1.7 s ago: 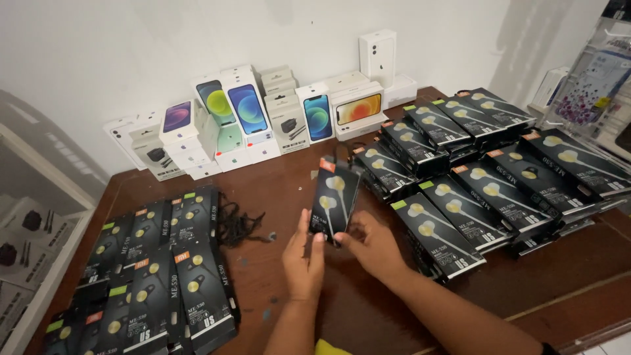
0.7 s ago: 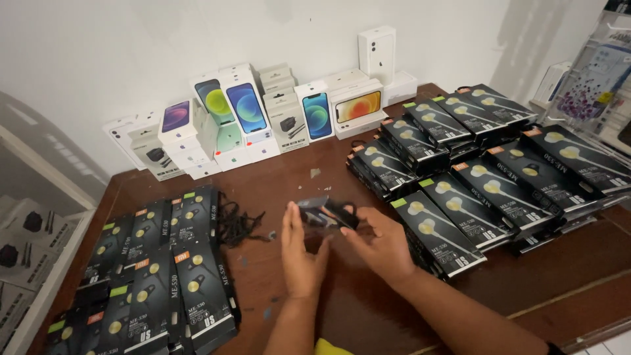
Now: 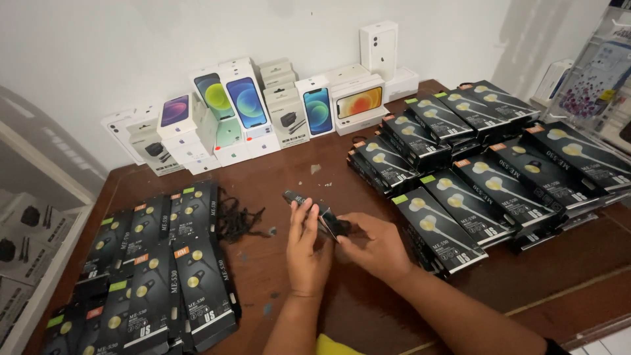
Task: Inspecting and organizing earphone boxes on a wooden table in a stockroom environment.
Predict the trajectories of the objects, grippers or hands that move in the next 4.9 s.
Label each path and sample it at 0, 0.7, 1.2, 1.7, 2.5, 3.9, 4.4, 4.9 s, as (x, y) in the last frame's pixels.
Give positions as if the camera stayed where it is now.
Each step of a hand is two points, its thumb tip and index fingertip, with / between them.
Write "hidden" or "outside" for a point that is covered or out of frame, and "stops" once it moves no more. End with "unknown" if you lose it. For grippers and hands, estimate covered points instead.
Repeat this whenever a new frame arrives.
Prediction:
black ME-530 earphone box: (317, 214) (318, 214) (315, 214) (318, 216) (325, 218) (323, 214) (328, 211) (338, 208)
black cord loop handle: (346, 227) (350, 227) (353, 227) (347, 212) (336, 215) (327, 210) (329, 212) (333, 209)
left hand: (327, 233)/(317, 206) (327, 232)/(329, 209) (324, 233)/(337, 212) (332, 233)/(314, 207) (322, 234)/(322, 227) (322, 230)/(322, 227) (330, 233)/(334, 230) (334, 235)/(337, 229)
right hand: (340, 237)/(337, 221) (343, 238)/(341, 214) (356, 239)/(350, 204) (344, 233)/(351, 200) (356, 221)/(347, 208) (338, 228)/(336, 222) (346, 227)/(351, 235) (350, 224)/(352, 233)

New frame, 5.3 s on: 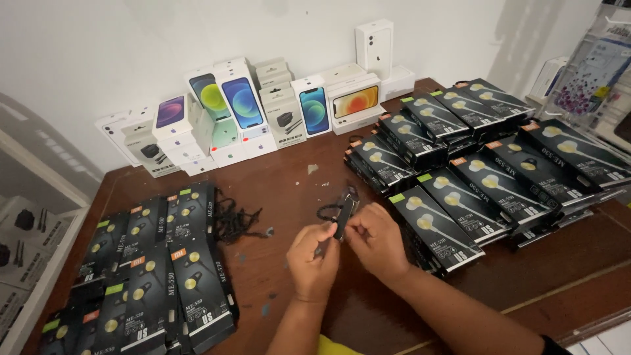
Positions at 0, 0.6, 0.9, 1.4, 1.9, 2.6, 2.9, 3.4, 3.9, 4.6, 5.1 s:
black ME-530 earphone box: (346, 210) (349, 210) (347, 202) (345, 201) (336, 197) (327, 193) (327, 194) (326, 195) (317, 210) (297, 204) (327, 213)
black cord loop handle: (327, 212) (327, 211) (320, 206) (329, 217) hidden hidden hidden (341, 217) (334, 218) (325, 220) hidden
left hand: (333, 233)/(338, 229) (331, 235)/(340, 233) (332, 233)/(323, 212) (329, 229)/(325, 224) (338, 232)/(338, 215) (337, 233)/(338, 217) (336, 232)/(335, 213) (328, 234)/(332, 215) (311, 223)/(305, 206) (314, 230)/(272, 202) (317, 237)/(303, 200)
right hand: (348, 224)/(353, 236) (346, 226)/(355, 238) (335, 232)/(333, 225) (338, 228)/(337, 223) (343, 223)/(341, 218) (342, 221)/(339, 219) (334, 229)/(336, 215) (347, 226)/(343, 218) (342, 252)/(339, 254) (338, 243)/(332, 226) (343, 230)/(346, 206)

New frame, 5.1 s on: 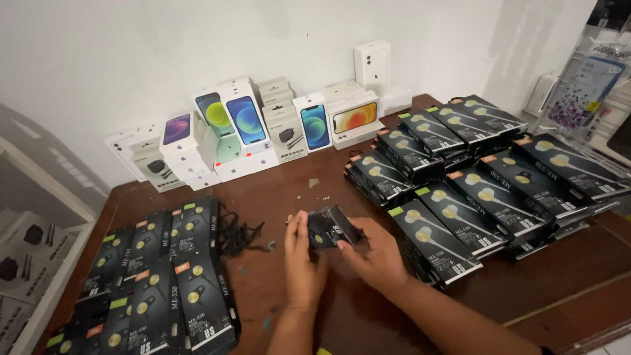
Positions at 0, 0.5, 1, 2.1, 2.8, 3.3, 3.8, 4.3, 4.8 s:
black ME-530 earphone box: (327, 227) (319, 223) (318, 226) (309, 232) (308, 234) (308, 235) (309, 226) (310, 215) (321, 214)
left hand: (318, 250)/(304, 214) (331, 244)/(322, 225) (325, 255)/(332, 237) (313, 250)/(330, 224) (315, 253)/(334, 226) (315, 257)/(334, 227) (315, 253)/(325, 220) (338, 248)/(289, 219) (332, 253)/(312, 220)

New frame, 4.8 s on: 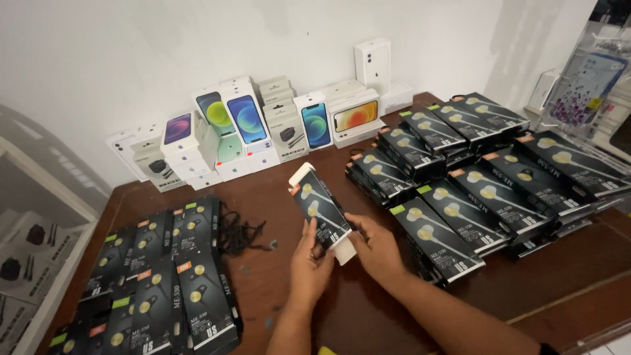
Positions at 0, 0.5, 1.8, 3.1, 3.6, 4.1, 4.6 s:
black ME-530 earphone box: (321, 211) (328, 203) (317, 215) (325, 235) (321, 239) (315, 251) (313, 256)
yellow and black cloth: (326, 351) (326, 351) (326, 351) (326, 351) outside (352, 283) (331, 264)
left hand: (332, 250)/(313, 217) (360, 257)/(301, 218) (339, 248)/(296, 221) (322, 270)/(347, 249) (321, 276)/(340, 257) (327, 295)/(329, 271) (327, 306)/(339, 286)
right hand: (351, 233)/(346, 214) (366, 225)/(361, 206) (357, 236)/(350, 224) outside outside (367, 298)/(362, 278) (342, 262)/(337, 258)

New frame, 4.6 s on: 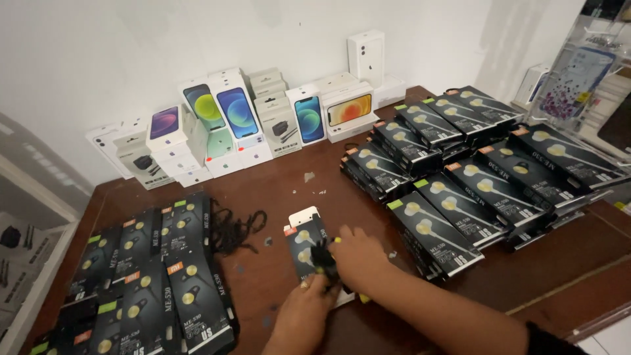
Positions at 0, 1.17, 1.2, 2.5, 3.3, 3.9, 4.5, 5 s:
black ME-530 earphone box: (314, 253) (313, 255) (313, 255) (306, 235) (306, 247) stops
yellow and black cloth: (333, 262) (356, 287) (357, 294) (393, 336) (364, 302) (348, 283) (315, 231) (320, 240)
left hand: (329, 304)/(340, 284) (326, 295)/(328, 291) (330, 293)/(334, 286) (327, 281)/(311, 245) (335, 295)/(334, 270) (336, 298)/(331, 289) (336, 299)/(336, 273) (333, 296)/(334, 273)
right hand: (343, 259)/(337, 255) (378, 302)/(370, 297) (382, 311)/(371, 303) (330, 273)/(317, 246) outside (347, 278)/(341, 263) (315, 222)/(313, 217) (328, 238)/(325, 234)

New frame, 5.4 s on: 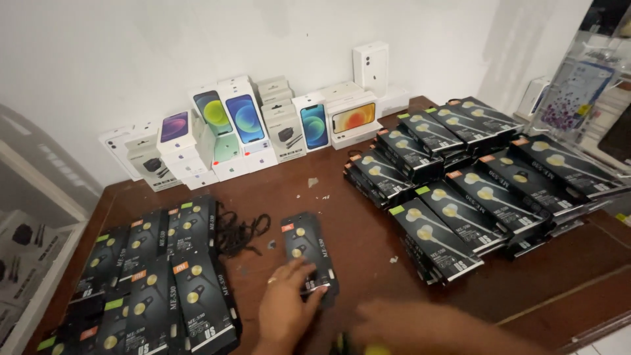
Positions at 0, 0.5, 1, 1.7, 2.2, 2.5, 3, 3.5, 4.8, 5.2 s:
black ME-530 earphone box: (309, 254) (318, 239) (318, 216) (320, 219) (319, 218) (319, 214) (320, 218) (320, 223) (314, 210) (321, 212)
yellow and black cloth: (363, 347) (400, 339) stops
left hand: (324, 288)/(313, 266) (306, 249)/(280, 233) (322, 253)/(314, 233) (318, 256)/(296, 233) (318, 256)/(300, 232) (334, 257)/(310, 228) (323, 257)/(298, 232) (318, 255)/(297, 232) (329, 253)/(313, 229) (344, 260)/(333, 236)
right hand: outside/(371, 346) (335, 248)/(337, 219) (343, 235)/(341, 214) (348, 241)/(334, 234) (343, 237)/(337, 216) (326, 252)/(332, 214) (350, 235)/(338, 219) (343, 241)/(342, 215) (333, 246)/(337, 215) (345, 240)/(331, 229)

